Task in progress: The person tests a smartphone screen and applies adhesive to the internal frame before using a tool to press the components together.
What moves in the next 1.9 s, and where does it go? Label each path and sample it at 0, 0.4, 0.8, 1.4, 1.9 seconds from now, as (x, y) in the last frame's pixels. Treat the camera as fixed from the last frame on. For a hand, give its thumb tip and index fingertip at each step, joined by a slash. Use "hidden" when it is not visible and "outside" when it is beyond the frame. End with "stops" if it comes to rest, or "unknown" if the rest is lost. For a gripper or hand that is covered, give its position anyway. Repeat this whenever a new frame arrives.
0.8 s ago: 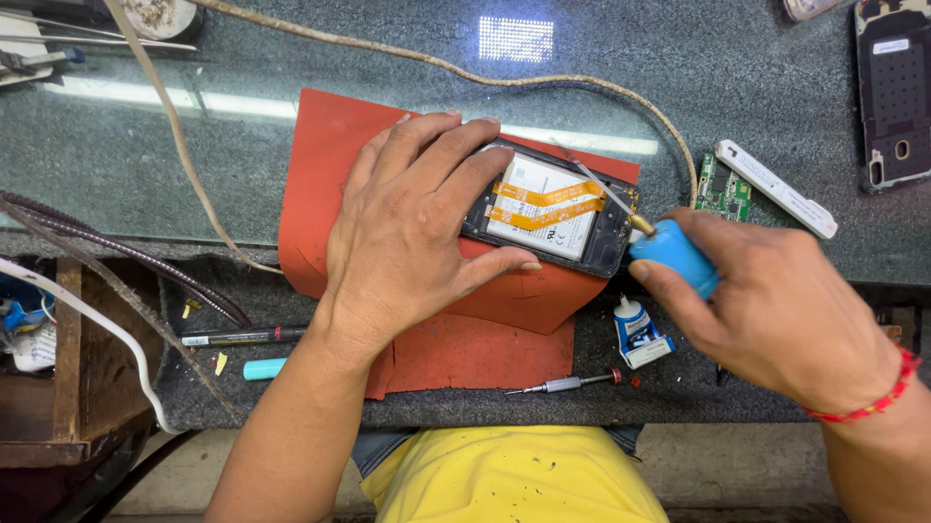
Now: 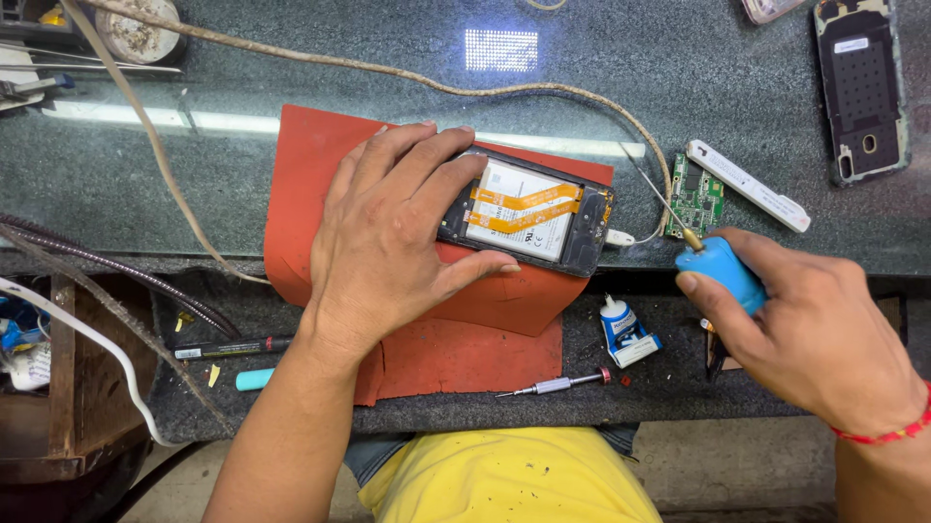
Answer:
blue rotary glue remover tool: (720, 275) (702, 300) (697, 309) (690, 294) (695, 301)
right hand: (689, 282)/(715, 249) (666, 309)/(697, 266) (668, 319)/(686, 275) (661, 301)/(686, 271) (663, 305)/(687, 264)

